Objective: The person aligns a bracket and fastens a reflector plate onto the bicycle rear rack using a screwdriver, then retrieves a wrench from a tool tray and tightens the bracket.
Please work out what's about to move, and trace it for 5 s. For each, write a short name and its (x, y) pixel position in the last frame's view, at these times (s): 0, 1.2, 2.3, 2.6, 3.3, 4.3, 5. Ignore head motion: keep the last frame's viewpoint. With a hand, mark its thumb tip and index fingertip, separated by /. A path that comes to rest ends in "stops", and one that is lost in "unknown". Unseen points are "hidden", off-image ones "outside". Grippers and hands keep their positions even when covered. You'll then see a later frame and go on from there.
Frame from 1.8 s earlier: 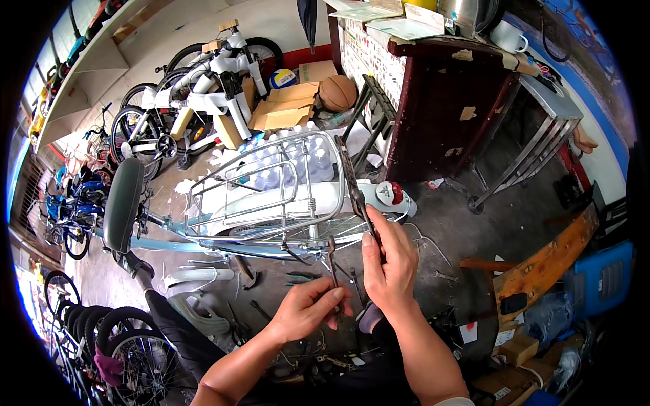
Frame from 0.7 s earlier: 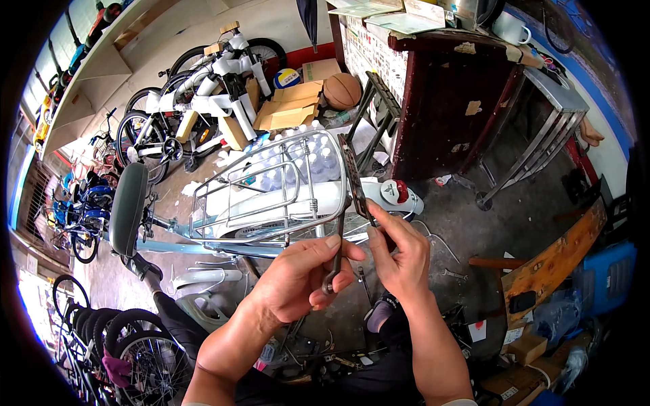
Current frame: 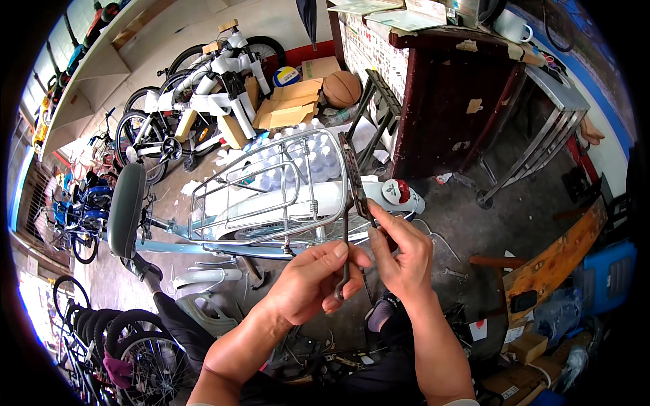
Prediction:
flat dark open-end wrench: (375, 223) (374, 225) (373, 227) (374, 226) (376, 213) (377, 208) (377, 206)
left hand: (339, 242)/(365, 264) (362, 253)/(369, 262) (347, 246)/(365, 265) (358, 251)/(369, 263) (344, 248)/(360, 262) stops
right hand: (376, 231)/(375, 202) (373, 233)/(375, 207) (373, 236)/(375, 202) (375, 233)/(374, 199) (379, 218)/(373, 194) stops

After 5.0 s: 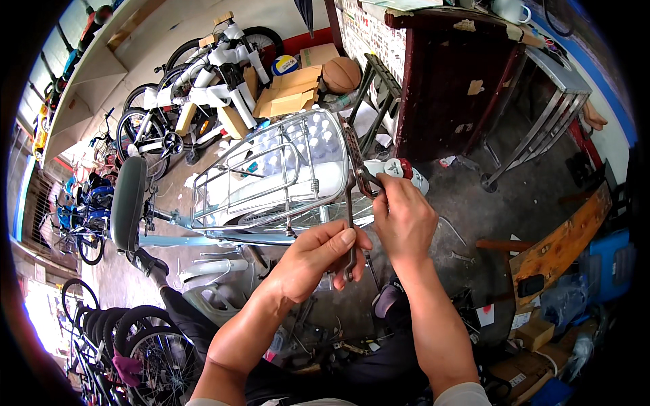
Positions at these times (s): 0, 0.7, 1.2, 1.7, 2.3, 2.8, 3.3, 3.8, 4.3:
thin offset wrench: (350, 229) (350, 228) (355, 224) (364, 215) (350, 228) (358, 232) (365, 217) (350, 216) (349, 228)
flat dark open-end wrench: (380, 186) (419, 152) (392, 198) (401, 188) (385, 197) (380, 204) (382, 209) (409, 178) (386, 202)
left hand: (350, 228)/(366, 249) (350, 229)/(366, 247) (358, 232)/(372, 247) (370, 224)/(374, 223) (346, 220)/(369, 243) (356, 228)/(377, 246) (369, 227)/(370, 237) (356, 222)/(365, 231) (345, 227)/(367, 249)
right hand: (384, 195)/(384, 180) (424, 172)/(422, 160) (395, 206)/(402, 191) (407, 198)/(411, 188) (383, 208)/(389, 194) (374, 223)/(379, 213) (383, 231)/(380, 217) (416, 195)/(411, 176) (391, 215)/(390, 192)

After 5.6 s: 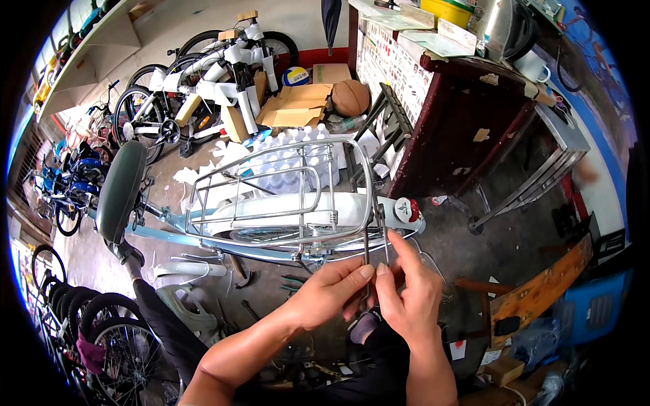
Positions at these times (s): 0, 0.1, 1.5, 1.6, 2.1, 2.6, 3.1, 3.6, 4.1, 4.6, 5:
thin offset wrench: (367, 264) (368, 264) (362, 260) (361, 260) (362, 257) (353, 259) stops
flat dark open-end wrench: (386, 242) (386, 241) (383, 241) (384, 240) (384, 233) (382, 230) (379, 228) (384, 230) stops
left hand: (369, 266)/(379, 285) (371, 267)/(380, 284) (361, 259)/(373, 282) (362, 261)/(373, 282) (366, 263)/(371, 276) (349, 252)/(367, 277) (356, 253)/(372, 278) (357, 258)/(368, 279) (357, 261)/(370, 281) (349, 255)/(367, 281) (348, 253)/(364, 275)
right hand: (383, 270)/(393, 235) (382, 271)/(393, 235) (387, 257)/(389, 219) (387, 255)/(389, 217) (383, 238)/(385, 208) (383, 236)/(383, 206) (382, 237)/(383, 204) (382, 236)/(389, 219) (384, 238)/(389, 227) (382, 245)/(390, 220) (384, 242)/(388, 221)

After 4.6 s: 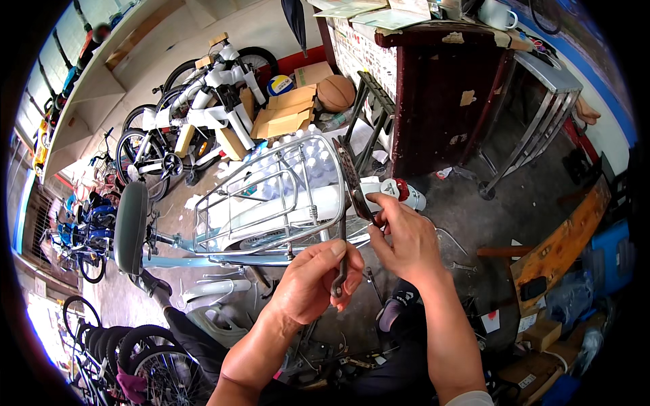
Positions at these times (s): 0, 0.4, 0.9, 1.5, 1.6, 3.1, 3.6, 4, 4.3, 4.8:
thin offset wrench: (342, 248) (342, 247) (341, 247) (337, 251) (339, 250) (301, 201) (300, 149) stops
flat dark open-end wrench: (374, 219) (372, 216) (372, 215) (370, 214) (369, 213) (373, 207) (383, 205) (374, 209) (374, 205) (374, 214)
left hand: (335, 243)/(359, 266) (334, 241)/(355, 260) (336, 241)/(356, 247) (333, 242)/(346, 247) (337, 243)/(350, 248) (309, 229)/(310, 218) (305, 163)/(307, 163) stops
right hand: (376, 228)/(378, 202) (377, 225)/(375, 204) (377, 225)/(373, 196) (377, 225)/(371, 196) (377, 225)/(370, 195) (385, 220)/(372, 182) (390, 216)/(393, 213) (380, 222)/(374, 185) (383, 217)/(375, 180) (381, 235)/(378, 193)

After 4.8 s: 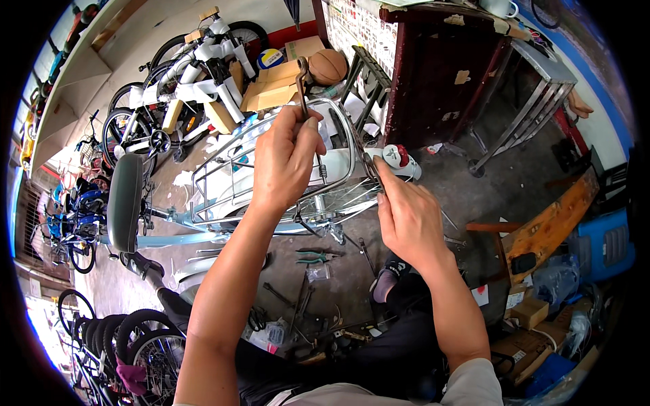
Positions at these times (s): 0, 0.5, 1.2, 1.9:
flat dark open-end wrench: (378, 179) (409, 147) (371, 180) (368, 201)
right hand: (384, 199)/(382, 158) (415, 166)/(410, 141) (376, 200)/(376, 166) (356, 205)/(358, 183)

